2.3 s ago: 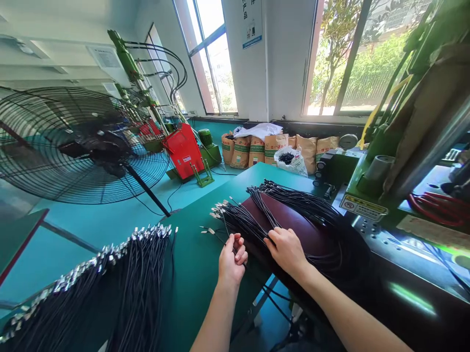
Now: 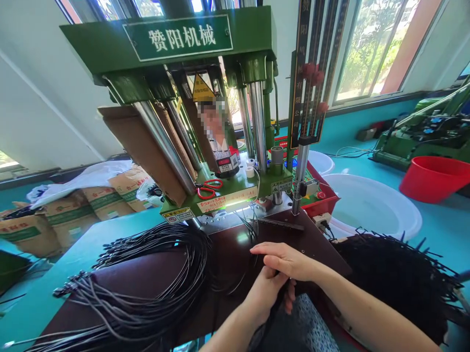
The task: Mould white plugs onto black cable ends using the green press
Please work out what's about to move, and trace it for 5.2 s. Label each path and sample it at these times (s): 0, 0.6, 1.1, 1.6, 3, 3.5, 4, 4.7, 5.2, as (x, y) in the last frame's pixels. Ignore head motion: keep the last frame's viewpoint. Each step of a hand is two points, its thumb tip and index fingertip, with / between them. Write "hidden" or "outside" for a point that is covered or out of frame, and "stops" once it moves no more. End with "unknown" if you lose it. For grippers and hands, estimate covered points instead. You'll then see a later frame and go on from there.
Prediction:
bunch of black cables with metal connectors: (278, 288) (267, 263) (270, 269) (284, 267) (278, 264) stops
slotted metal jig bar: (282, 224) (282, 224) (285, 238) (289, 239) (282, 241) (286, 244) (284, 242) (286, 247) (285, 247)
left hand: (290, 264)/(293, 280) (279, 254)/(279, 265) (283, 260)/(280, 272) (299, 267)/(293, 275) (288, 260)/(288, 264) (284, 254)/(285, 263) (277, 248)/(281, 259) (277, 249)/(272, 263) (273, 245)/(275, 259)
right hand: (262, 258)/(249, 253) (276, 231)/(269, 219) (300, 259)/(294, 252) (298, 252)/(291, 244) (294, 260)/(288, 245) (298, 257)/(291, 245) (297, 259)/(290, 246) (299, 262)/(290, 249) (300, 263)/(290, 250)

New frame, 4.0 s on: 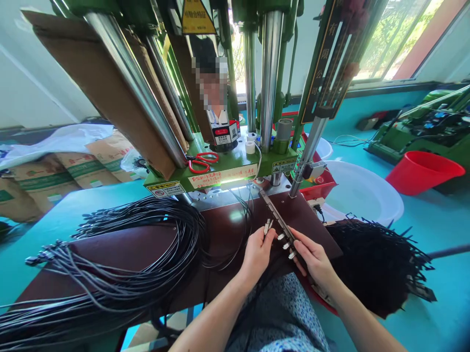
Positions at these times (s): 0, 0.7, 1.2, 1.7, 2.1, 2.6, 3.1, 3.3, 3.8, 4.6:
bunch of black cables with metal connectors: (275, 244) (276, 245) (273, 247) (273, 253) (273, 257) (274, 261) (276, 258) (275, 259) (274, 259) (272, 234)
slotted metal jig bar: (281, 224) (283, 229) (282, 229) (279, 233) (278, 239) (284, 233) (280, 235) (279, 235) (279, 235) (282, 221)
left hand: (275, 229)/(277, 239) (275, 230)/(268, 244) (271, 227)/(271, 240) (272, 233)/(273, 250) (271, 238)/(262, 254) (243, 233)/(242, 234) (260, 228)/(259, 251) (263, 227)/(258, 250) (263, 224)/(257, 246) (239, 197)/(237, 202)
right hand: (294, 241)/(286, 228) (296, 243)/(286, 230) (296, 245)/(286, 231) (297, 248)/(285, 235) (295, 253)/(283, 238) (302, 251)/(290, 237) (299, 252)/(286, 239) (299, 252)/(285, 239) (297, 255)/(285, 238) (294, 235)/(292, 227)

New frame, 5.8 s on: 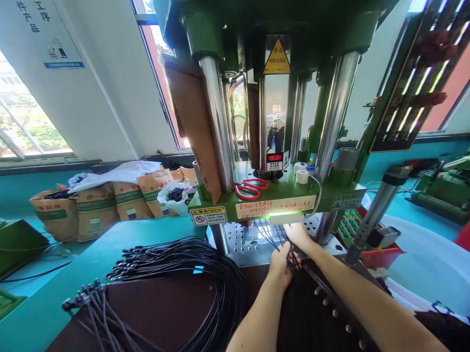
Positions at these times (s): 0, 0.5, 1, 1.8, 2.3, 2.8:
bunch of black cables with moulded ends: (286, 254) (284, 252) (291, 260) (291, 256) (288, 248) (299, 279)
left hand: (287, 242)/(292, 247) (291, 240)/(292, 248) (291, 249)/(293, 248) (293, 242)/(293, 244) (292, 233)/(293, 234) (300, 268)/(310, 280)

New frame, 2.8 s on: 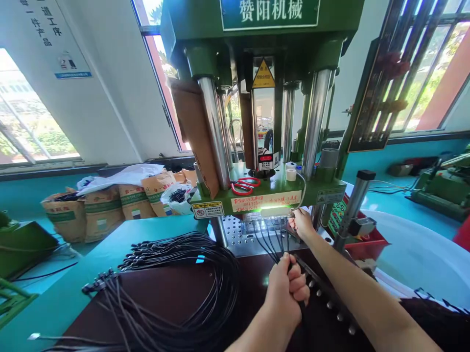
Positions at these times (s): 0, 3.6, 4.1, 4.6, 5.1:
bunch of black cables with metal connectors: (322, 312) (269, 246) (268, 252) stops
left hand: (287, 253)/(294, 262) (266, 225)/(269, 236) (252, 226)/(253, 222) (254, 224)/(252, 221) outside/(172, 311)
right hand: (291, 205)/(288, 211) (274, 217)/(275, 215) (274, 221)/(275, 221) (295, 223)/(292, 223) (293, 223)/(289, 217)

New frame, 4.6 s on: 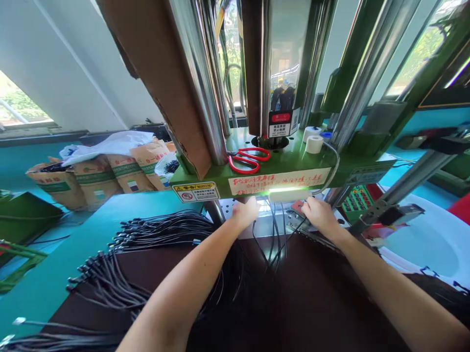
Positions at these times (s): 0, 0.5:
left hand: (258, 205)/(255, 200) outside/(162, 307)

